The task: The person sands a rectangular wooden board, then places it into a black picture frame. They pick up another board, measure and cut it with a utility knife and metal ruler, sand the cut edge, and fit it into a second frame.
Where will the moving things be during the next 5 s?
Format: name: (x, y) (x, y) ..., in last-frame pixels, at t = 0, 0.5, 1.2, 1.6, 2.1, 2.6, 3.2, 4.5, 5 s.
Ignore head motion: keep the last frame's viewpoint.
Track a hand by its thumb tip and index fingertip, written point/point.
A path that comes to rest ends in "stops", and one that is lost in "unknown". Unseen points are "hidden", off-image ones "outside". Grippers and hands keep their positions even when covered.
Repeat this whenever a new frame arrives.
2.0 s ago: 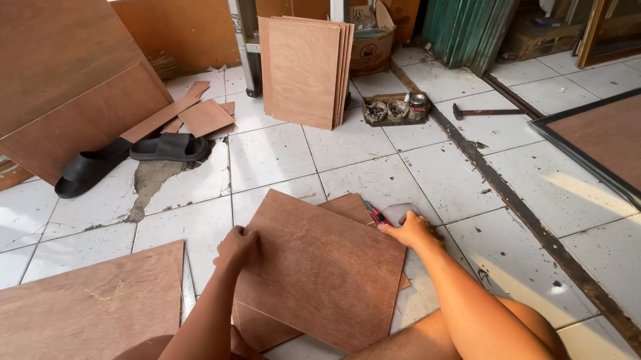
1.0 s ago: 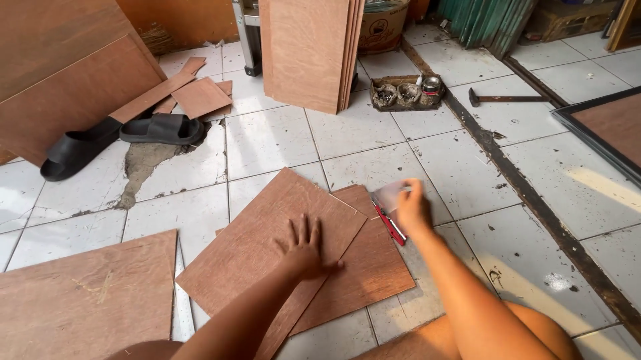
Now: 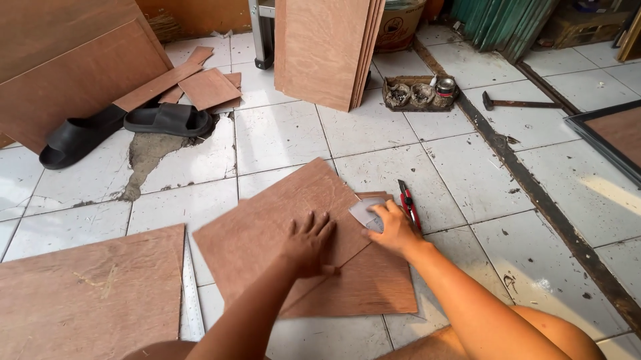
rectangular plywood board: (280, 238) (277, 227) (274, 230) (275, 230) (273, 233) (287, 219) (295, 219) (322, 239) (332, 244)
small grey sandpaper piece: (367, 212) (366, 229) (375, 222) (363, 231) (364, 231) (394, 228) hidden (321, 270) (322, 272)
left hand: (338, 275)/(334, 222) (342, 252)/(325, 213) (341, 247)/(324, 212) (342, 250)/(325, 213) (295, 230)/(286, 223) (234, 229)/(222, 226) (225, 226)/(220, 204) (260, 233)/(239, 196) (266, 237)/(246, 196)
right hand: (358, 232)/(369, 211) (366, 249)/(362, 218) (372, 238)/(368, 215) (352, 247)/(345, 230) (363, 252)/(355, 229) (368, 233)/(356, 216) (387, 285)/(391, 276) (279, 299)/(276, 249) (277, 303)/(276, 251)

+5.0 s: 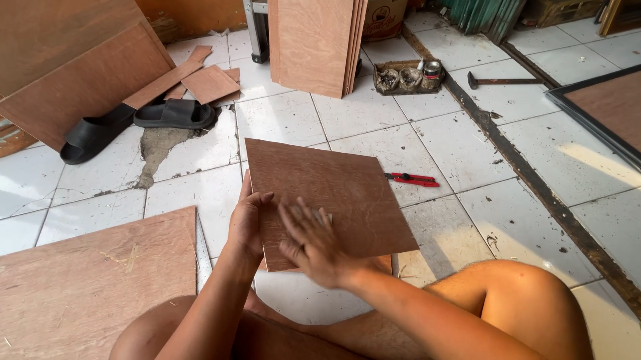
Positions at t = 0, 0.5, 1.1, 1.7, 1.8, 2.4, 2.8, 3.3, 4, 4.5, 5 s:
rectangular plywood board: (325, 202) (320, 210) (310, 214) (309, 215) (314, 214) (316, 216) (315, 214) (316, 218) (304, 208) (311, 208) (300, 207)
small grey sandpaper piece: (317, 218) (320, 217) (328, 202) (335, 191) (336, 189) (318, 170) (327, 176) hidden hidden hidden (371, 209)
left hand: (269, 197)/(250, 167) (258, 188)/(242, 171) (248, 188)/(227, 165) (252, 193)/(225, 156) (251, 193)/(225, 155) (253, 194)/(230, 159) (253, 191)/(230, 156) (240, 181)/(233, 166) (249, 183)/(228, 158) (270, 190)/(254, 174) (243, 188)/(226, 177)
right hand: (281, 242)/(278, 204) (288, 237)/(285, 203) (343, 197)/(345, 197) (332, 185)/(341, 175) (305, 194)/(308, 175) (282, 169)/(288, 155) (292, 176)/(298, 160) (266, 171)/(269, 157) (335, 185)/(341, 189) (353, 195)/(360, 186) (334, 207)/(341, 208)

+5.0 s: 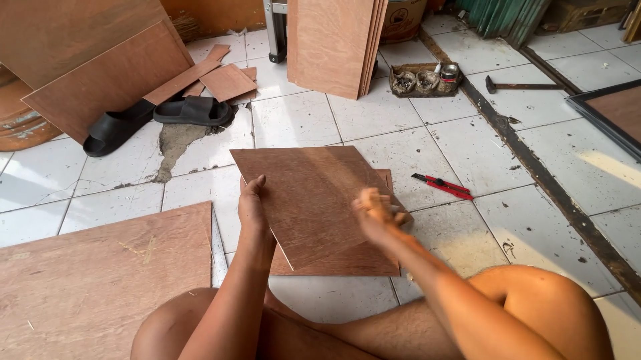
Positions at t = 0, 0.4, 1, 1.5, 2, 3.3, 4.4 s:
rectangular plywood board: (319, 203) (319, 200) (316, 198) (312, 194) (315, 194) (342, 216) (342, 213)
small grey sandpaper piece: (389, 208) (384, 210) (377, 213) (374, 210) (362, 212) hidden (300, 198)
left hand: (264, 182)/(246, 171) (264, 179)/(249, 171) (250, 174)/(238, 169) (250, 174)/(234, 170) (252, 175)/(239, 170) (273, 179)/(269, 161) (239, 187)/(274, 161)
right hand: (352, 204)/(359, 206) (376, 195)/(389, 196) (342, 214)/(350, 202) (340, 215)/(339, 208) (333, 211)/(335, 219) (377, 188)/(389, 181) (269, 215)/(266, 181)

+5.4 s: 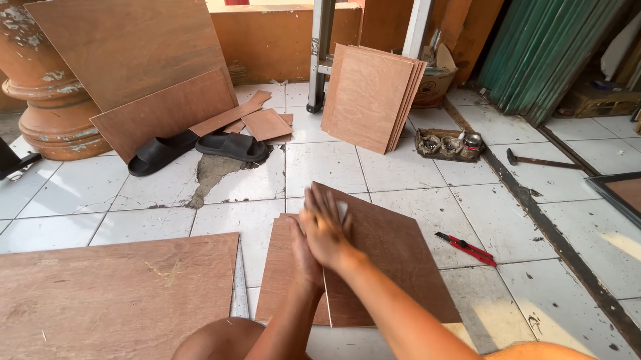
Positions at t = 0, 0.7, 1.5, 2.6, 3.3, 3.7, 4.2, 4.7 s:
rectangular plywood board: (381, 260) (400, 258) (374, 253) (372, 260) (352, 241) (355, 243) (355, 242) (360, 244)
small grey sandpaper piece: (338, 211) (354, 187) hidden (352, 227) (391, 251) (409, 262) (390, 265) (410, 265)
left hand: (285, 225)/(319, 213) (331, 213)/(329, 210) (329, 208)/(320, 187) (315, 232)/(303, 207) (307, 224)/(284, 195) (307, 224)/(282, 196) (307, 225)/(283, 196) (313, 221)/(297, 191)
right hand: (303, 207)/(306, 188) (355, 193)/(346, 184) (425, 206)/(425, 197) (327, 234)/(329, 203) (397, 251)/(404, 241) (382, 255)/(377, 255) (362, 269)/(358, 253) (374, 260)/(382, 246)

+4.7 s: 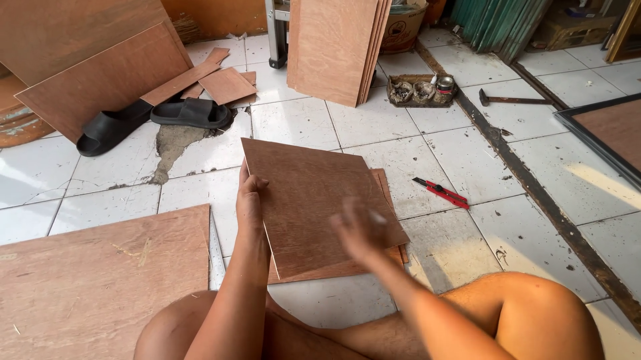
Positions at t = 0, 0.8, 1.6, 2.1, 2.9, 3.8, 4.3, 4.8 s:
rectangular plywood board: (319, 205) (354, 217) (373, 185) (376, 181) (347, 192) (339, 190) (359, 215) (361, 209)
small grey sandpaper piece: (373, 218) (332, 186) hidden hidden hidden (367, 198) (403, 194) (407, 191)
left hand: (265, 187)/(245, 158) (293, 181)/(286, 164) (311, 188)/(319, 180) (312, 187)/(320, 179) (284, 173)/(275, 151) (295, 181)/(273, 159) (308, 203)/(293, 182) (312, 195)/(306, 179)
right hand: (336, 218)/(344, 203) (307, 206)/(307, 175) (453, 128)/(461, 122) (487, 112)/(476, 105) (376, 184)/(373, 176) (338, 210)/(336, 190) (370, 190)/(376, 190) (366, 190)/(377, 177)

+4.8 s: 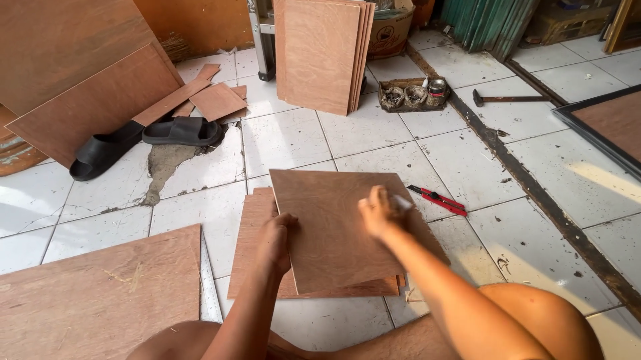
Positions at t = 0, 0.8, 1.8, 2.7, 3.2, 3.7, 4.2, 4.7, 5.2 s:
rectangular plywood board: (349, 228) (342, 236) (338, 237) (342, 233) (315, 220) (309, 217) (321, 184) (325, 204) (309, 210)
small grey sandpaper piece: (400, 203) (327, 184) hidden (385, 185) (349, 211) (299, 234) (305, 222) (310, 209) (316, 196)
left hand: (295, 215)/(290, 198) (273, 201)/(268, 202) (278, 207)/(283, 210) (273, 200)/(277, 208) (243, 197)/(248, 198) (241, 202)/(233, 200) (259, 199)/(264, 190) (221, 180)/(268, 174) (193, 184)/(243, 180)
right hand: (357, 204)/(369, 189) (314, 195)/(307, 177) (363, 186)/(367, 176) (353, 179)/(359, 180) (322, 224)/(318, 204) (296, 247)/(289, 229) (376, 193)/(374, 200) (382, 167)/(372, 152) (323, 211)/(317, 187)

